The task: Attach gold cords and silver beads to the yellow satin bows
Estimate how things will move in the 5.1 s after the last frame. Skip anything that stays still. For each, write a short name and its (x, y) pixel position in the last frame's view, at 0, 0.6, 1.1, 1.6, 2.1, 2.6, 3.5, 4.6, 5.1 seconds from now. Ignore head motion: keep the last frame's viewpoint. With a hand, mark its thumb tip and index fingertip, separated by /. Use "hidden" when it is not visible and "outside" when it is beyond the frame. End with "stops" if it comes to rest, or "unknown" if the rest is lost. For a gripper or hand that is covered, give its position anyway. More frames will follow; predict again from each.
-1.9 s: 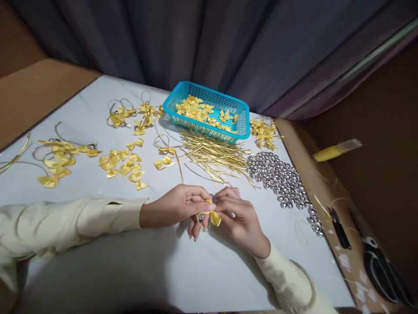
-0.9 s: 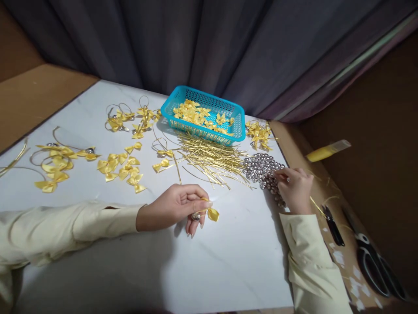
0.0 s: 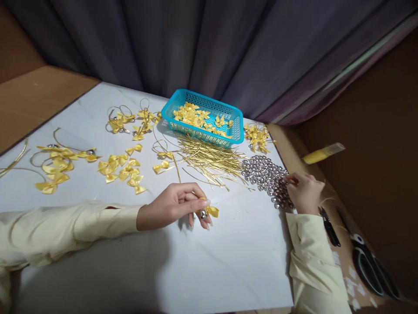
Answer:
yellow satin bow with silver bead and thread: (210, 210) (208, 201) (206, 199) (205, 197) (207, 197) (207, 199) (210, 208) (209, 207) (206, 203)
left hand: (209, 203)/(204, 209) (210, 193)/(205, 198) (208, 190)/(204, 193) (207, 191)/(201, 193) (208, 190)/(203, 196) (209, 191)/(204, 197) (210, 202)/(209, 206) (211, 201)/(204, 207) (215, 205)/(208, 211)
right hand: (290, 182)/(286, 181) (291, 183)/(287, 184) (291, 183)/(286, 184) (274, 172)/(273, 174) (222, 198)/(219, 183) (210, 202)/(207, 195) (213, 201)/(221, 214) (203, 213)/(208, 217) (214, 199)/(213, 212)

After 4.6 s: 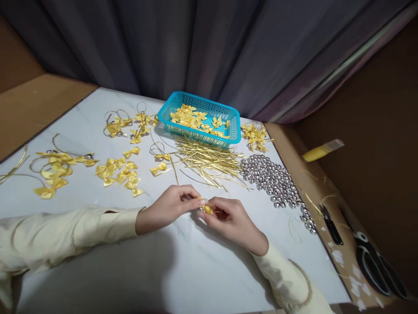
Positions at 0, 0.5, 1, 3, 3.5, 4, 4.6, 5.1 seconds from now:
yellow satin bow with silver bead and thread: (206, 208) (203, 203) (204, 213) (220, 199) (214, 203) (224, 200) (215, 176) (215, 183)
left hand: (207, 202)/(202, 208) (212, 205)/(205, 212) (213, 222)/(207, 223) unknown
right hand: (200, 214)/(205, 218) (211, 199)/(211, 212) (204, 208)/(210, 221) (220, 191)/(226, 209) (217, 193)/(225, 212) (227, 192)/(231, 210) (218, 165)/(226, 188) (212, 168)/(224, 188)

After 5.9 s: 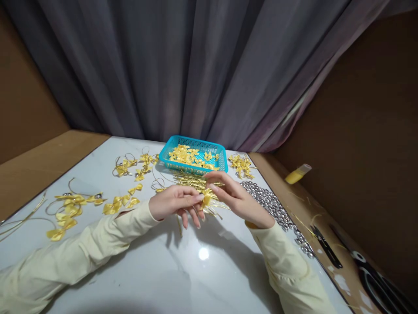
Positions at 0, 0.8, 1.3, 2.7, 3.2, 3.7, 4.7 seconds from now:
yellow satin bow with silver bead and thread: (206, 200) (204, 195) (203, 198) (211, 198) (220, 196) (202, 207) (190, 225)
left hand: (208, 198)/(201, 207) (206, 191)/(206, 198) (208, 192)/(205, 207) unknown
right hand: (212, 188)/(205, 183) (208, 196)/(207, 197) (205, 197)/(206, 198) (215, 198)/(229, 211) (224, 195)/(235, 210) (220, 210)/(209, 204) (209, 212)/(197, 210)

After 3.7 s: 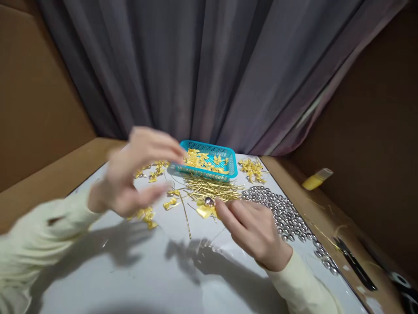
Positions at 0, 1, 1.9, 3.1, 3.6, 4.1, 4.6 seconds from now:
yellow satin bow with silver bead and thread: (208, 208) (196, 225) (204, 206) (206, 209) (209, 221) (209, 224) (210, 214)
left hand: (179, 186)/(185, 163) (191, 200)/(202, 222) (201, 206)/(200, 217) (202, 208)/(205, 210) (198, 221)/(209, 219) (199, 222)/(209, 222) (201, 217)/(207, 219)
right hand: (225, 212)/(215, 206) (215, 214)/(203, 211) (200, 214)/(208, 232) (207, 219)/(210, 226) (215, 221)/(215, 232) (215, 222)/(219, 238) (208, 225)/(219, 241)

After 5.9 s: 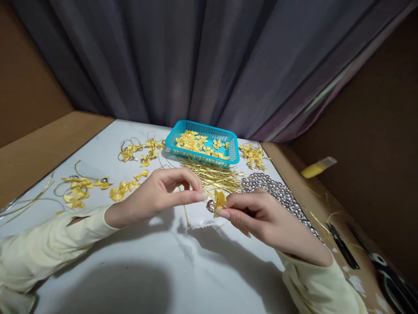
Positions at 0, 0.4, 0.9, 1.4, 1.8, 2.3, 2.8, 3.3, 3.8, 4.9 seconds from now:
yellow satin bow with silver bead and thread: (217, 203) (218, 207) (218, 207) (215, 206) (213, 208) (209, 199) (205, 209) (201, 214) (211, 204) (210, 201)
left hand: (204, 193)/(201, 196) (200, 191)/(207, 204) (208, 203)/(211, 202) (209, 209)/(212, 208) (210, 209)/(215, 208) (206, 200)/(212, 199) (205, 209)/(210, 207) (199, 216)/(205, 211) (209, 207)/(208, 203) (209, 198)/(208, 199)
right hand: (219, 210)/(237, 230) (220, 215)/(237, 234) (218, 218)/(233, 236) (216, 213)/(224, 229) (213, 215)/(219, 230) (218, 216)/(224, 234) (214, 221)/(230, 238) (212, 215)/(231, 235) (208, 216)/(221, 228) (213, 199)/(223, 223)

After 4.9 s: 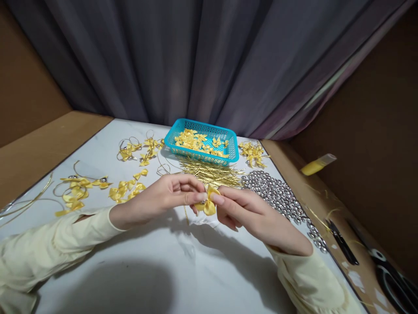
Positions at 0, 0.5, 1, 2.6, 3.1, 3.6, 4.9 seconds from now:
yellow satin bow with silver bead and thread: (210, 200) (210, 199) (206, 192) (206, 197) (205, 208) (206, 215) (203, 230)
left hand: (208, 196)/(207, 198) (206, 197)/(205, 200) (202, 193)/(208, 188) (205, 192)/(205, 198) (207, 203)/(207, 209) (208, 209)/(208, 208) (202, 208)/(208, 201)
right hand: (212, 197)/(223, 221) (209, 207)/(220, 219) (207, 191)/(216, 207) unknown

